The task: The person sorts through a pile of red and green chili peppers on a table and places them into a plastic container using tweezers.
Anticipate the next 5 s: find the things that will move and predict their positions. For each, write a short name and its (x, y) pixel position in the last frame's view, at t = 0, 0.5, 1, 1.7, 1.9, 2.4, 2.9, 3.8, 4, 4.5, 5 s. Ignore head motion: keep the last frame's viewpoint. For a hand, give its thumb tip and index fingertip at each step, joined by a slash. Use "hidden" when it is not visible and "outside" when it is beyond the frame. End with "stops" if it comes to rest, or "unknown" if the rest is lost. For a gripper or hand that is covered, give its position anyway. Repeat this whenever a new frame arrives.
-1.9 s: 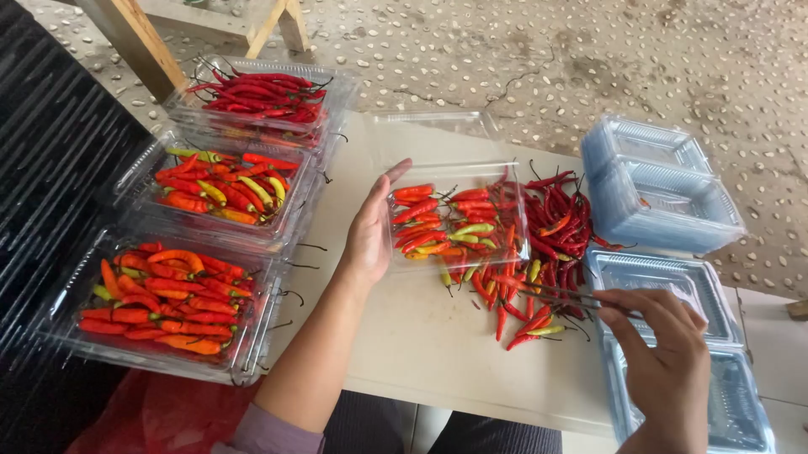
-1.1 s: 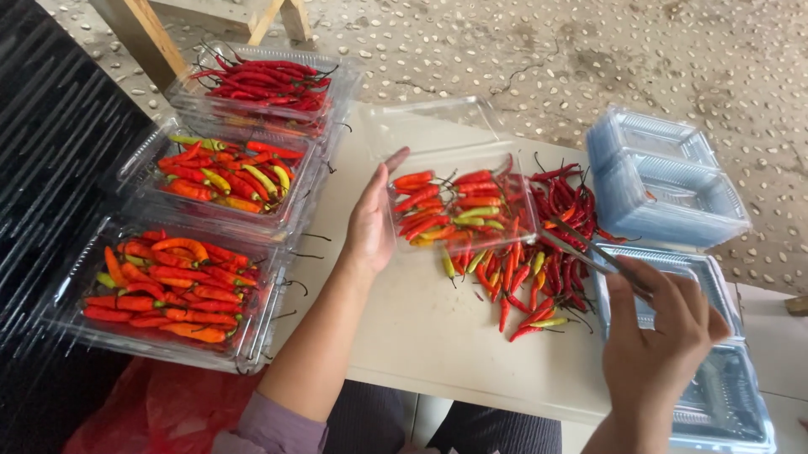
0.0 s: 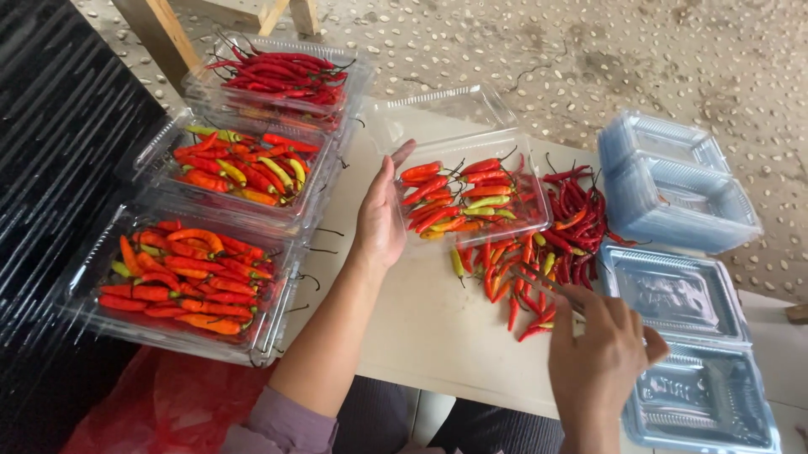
clear plastic clamshell container: (470, 192) (471, 195) (470, 193) (482, 220) (489, 230) (486, 223) (470, 191) stops
metal tweezers: (558, 290) (526, 291) (506, 281) (587, 263) (581, 248) (594, 250) (559, 274) (542, 260) (565, 275) (579, 283) (586, 281)
orange-red chili pepper: hidden hidden (502, 255) (527, 229) (509, 236) (506, 227) hidden hidden hidden hidden hidden
left hand: (387, 158)/(414, 143) (390, 160)/(416, 144) (390, 159)/(416, 144) (417, 170)/(446, 163) (433, 177)/(463, 172) (426, 171)/(456, 166) (392, 155)/(418, 142) stops
right hand: (562, 300)/(563, 294) (537, 289)/(536, 285) (506, 283)/(507, 280) (611, 276)/(612, 264) (589, 254)/(583, 241) (593, 257)/(604, 246) (563, 283)/(560, 272) (543, 260)/(542, 260) (574, 278)/(572, 273) (585, 288)/(584, 280) (591, 291)/(591, 277)

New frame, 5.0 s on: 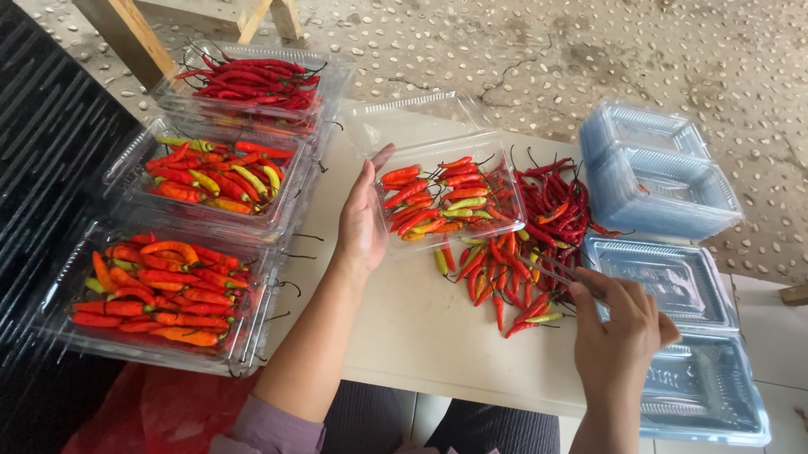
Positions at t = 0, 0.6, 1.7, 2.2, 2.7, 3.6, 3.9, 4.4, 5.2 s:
clear plastic clamshell container: (448, 192) (445, 195) (471, 228) (452, 190) (449, 189) (467, 225) (451, 203) stops
metal tweezers: (571, 277) (598, 279) (559, 235) (564, 279) (574, 282) (551, 247) (606, 260) (515, 258) (544, 286)
red chili pepper: hidden (547, 238) (493, 212) (463, 162) (460, 161) hidden hidden hidden hidden
left hand: (369, 161)/(394, 146) (367, 161)/(394, 146) (406, 176)/(439, 168) (368, 162)/(393, 147) (361, 162)/(389, 146) (400, 173)/(430, 165) (374, 165)/(403, 152) (366, 161)/(392, 149) (371, 162)/(399, 151)
right hand: (575, 287)/(575, 273) (618, 295)/(625, 283) (576, 243)/(563, 234) (565, 284)/(567, 275) (585, 288)/(586, 280) (554, 249)/(554, 243) (621, 276)/(626, 265) (511, 264)/(513, 254) (575, 298)/(569, 280)

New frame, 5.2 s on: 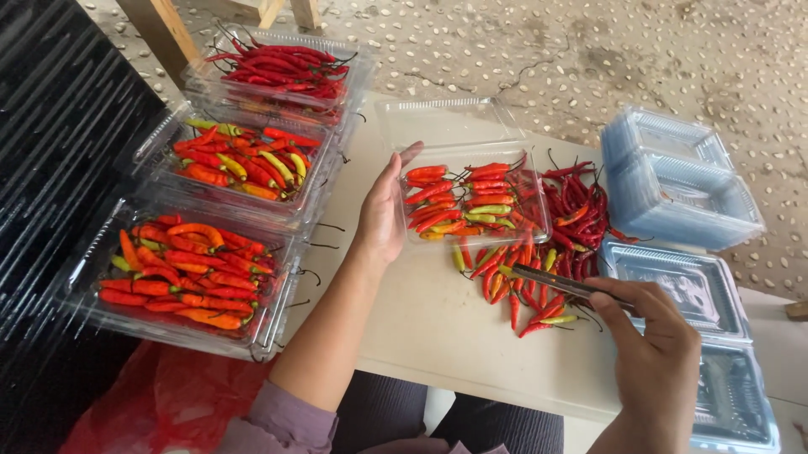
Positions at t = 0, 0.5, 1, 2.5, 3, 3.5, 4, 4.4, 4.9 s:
clear plastic clamshell container: (473, 195) (482, 209) (483, 208) (483, 210) (484, 211) (482, 209) (470, 186) (468, 187) (470, 197)
metal tweezers: (566, 285) (568, 258) (581, 258) (574, 264) (568, 267) (600, 257) (527, 279) (497, 281) (554, 292)
yellow-green chili pepper: (458, 259) (458, 259) (458, 259) (458, 259) (458, 259) (458, 259) (458, 259) (453, 256) (493, 271)
small green chili pepper: (508, 270) (515, 250) (511, 245) (516, 246) (526, 251) (524, 247) (515, 214) (513, 215) (513, 227)
left hand: (397, 153)/(423, 144) (415, 160)/(439, 155) (413, 158)/(441, 153) (415, 160)/(443, 155) (414, 159)/(442, 154) (412, 158)/(441, 153) (386, 153)/(413, 145) (386, 152)/(412, 141) (395, 156)/(419, 145)
right hand: (597, 298)/(592, 280) (594, 271)/(590, 258) (599, 277)/(602, 263) (597, 270)/(590, 258) (578, 269)/(573, 262) (620, 270)/(624, 260) (532, 287)/(533, 277) (500, 285)/(498, 277) (580, 303)/(577, 288)

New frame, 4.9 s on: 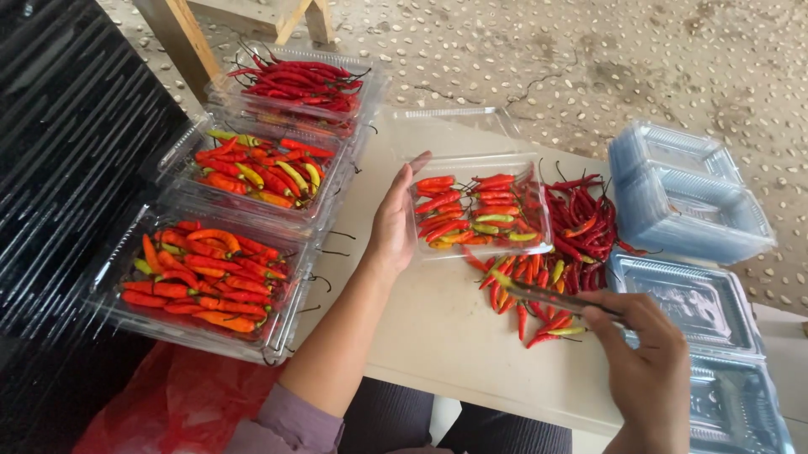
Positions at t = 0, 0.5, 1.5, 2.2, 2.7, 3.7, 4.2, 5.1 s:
clear plastic clamshell container: (480, 206) (494, 229) (479, 200) (490, 230) (491, 227) (479, 195) stops
metal tweezers: (562, 300) (593, 272) (513, 281) (544, 225) (579, 228) (546, 258) (608, 288) (600, 305)
yellow-green chili pepper: (501, 279) (531, 270) (522, 228) (525, 273) (529, 265) (520, 223) (524, 223) (521, 232)
left hand: (407, 165)/(430, 155) (429, 174)/(456, 170) (398, 165)/(424, 155) (432, 176)/(459, 168) (428, 173)/(454, 167) (390, 168)/(421, 155) (397, 167)/(425, 157) (403, 168)/(427, 155)
right hand: (588, 311)/(585, 296) (609, 288)/(608, 278) (518, 286)/(518, 280) (562, 231)/(552, 225) (591, 230)/(593, 224) (547, 267)/(552, 259) (635, 303)/(632, 292) (630, 317)/(627, 302)

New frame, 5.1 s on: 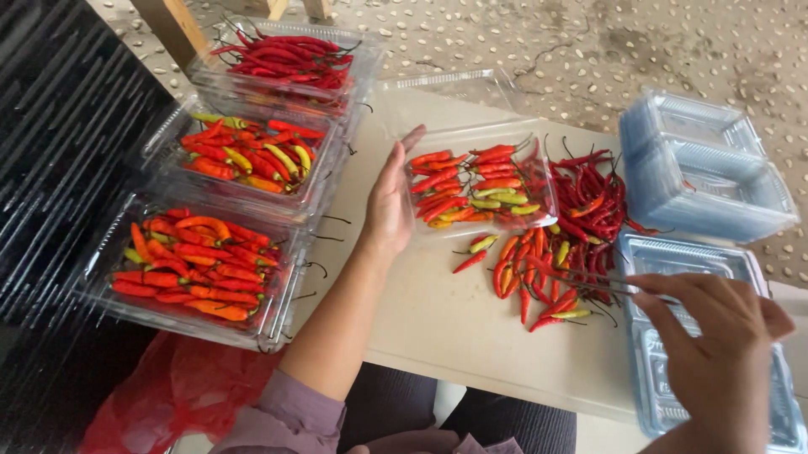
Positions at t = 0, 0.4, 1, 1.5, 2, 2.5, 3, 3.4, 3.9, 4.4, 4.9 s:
clear plastic clamshell container: (481, 178) (496, 207) (497, 203) (483, 177) (481, 181) (491, 202) (502, 215) (504, 218) (502, 217) (481, 177) (481, 176)
metal tweezers: (606, 284) (536, 226) (545, 209) (547, 271) (533, 273) (578, 244) (534, 195) (536, 199) (536, 208) (586, 275) (553, 275)
yellow-green chili pepper: (524, 209) (537, 248) (539, 242) (528, 211) (525, 214) (532, 240) (535, 263) (536, 264) (533, 261) (529, 208) (528, 208)
red chili pepper: (470, 261) (470, 261) (470, 261) (470, 261) (467, 269) (504, 213) (467, 183) (466, 187) (464, 187) (431, 161) (427, 162)
left hand: (398, 144)/(424, 130) (428, 155)/(457, 145) (426, 150)/(454, 143) (401, 144)/(428, 132) (403, 143)/(430, 131) (421, 152)/(449, 143) (440, 161)/(471, 153) (442, 163)/(471, 153) (437, 161)/(467, 153) (399, 146)/(426, 136) (397, 145)/(425, 134)
right hand: (638, 297)/(635, 280) (553, 229)/(544, 217) (571, 218)/(566, 207) (552, 275)/(546, 263) (545, 278)/(535, 270) (601, 254)/(602, 243) (554, 206)/(545, 199) (549, 205)/(544, 206) (537, 209)/(536, 205) (604, 286)/(610, 273) (556, 282)/(552, 276)

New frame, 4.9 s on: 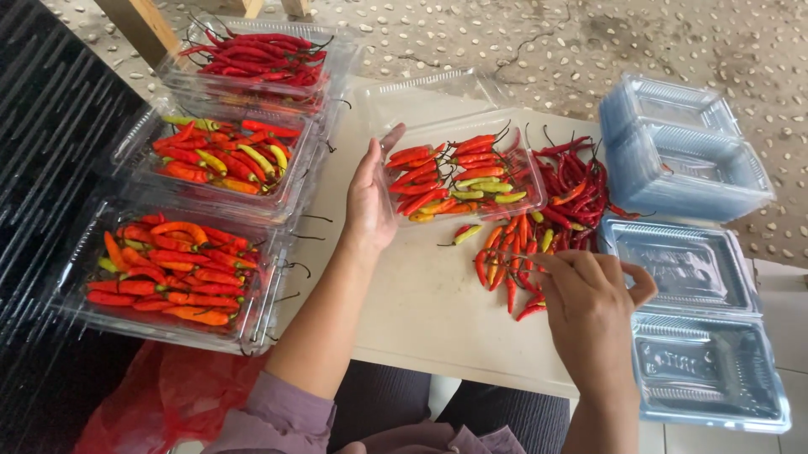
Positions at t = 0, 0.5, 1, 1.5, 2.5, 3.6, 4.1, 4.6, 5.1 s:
clear plastic clamshell container: (462, 166) (461, 167) (463, 167) (465, 176) (472, 192) (478, 199) (477, 195) (482, 204) (480, 201)
metal tweezers: (537, 262) (527, 259) (524, 259) (560, 250) (530, 222) (567, 232) (552, 244) (550, 236) (577, 227)
yellow-green chili pepper: (510, 197) (510, 197) (510, 198) (510, 207) (517, 228) (531, 239) (530, 246) (529, 253) (530, 244)
red chili pepper: (409, 155) (409, 154) (411, 155) (417, 158) (429, 168) (433, 171) stops
curved red chili pepper: (481, 269) (479, 269) (474, 269) (488, 241) (472, 216) (483, 218) (482, 221) (481, 235) (499, 215)
left hand: (375, 139)/(404, 127) (375, 138)/(404, 127) (377, 138)/(406, 127) (384, 139)/(411, 125) (400, 147)/(429, 135) (406, 148)/(436, 138) stops
right hand: (540, 269)/(536, 264) (538, 267)/(532, 265) (539, 262)/(527, 259) (577, 256)/(572, 248) (561, 222)/(549, 231) (581, 249)/(587, 230) (573, 256)/(570, 245) (564, 242)/(559, 238) (596, 232)/(601, 228)

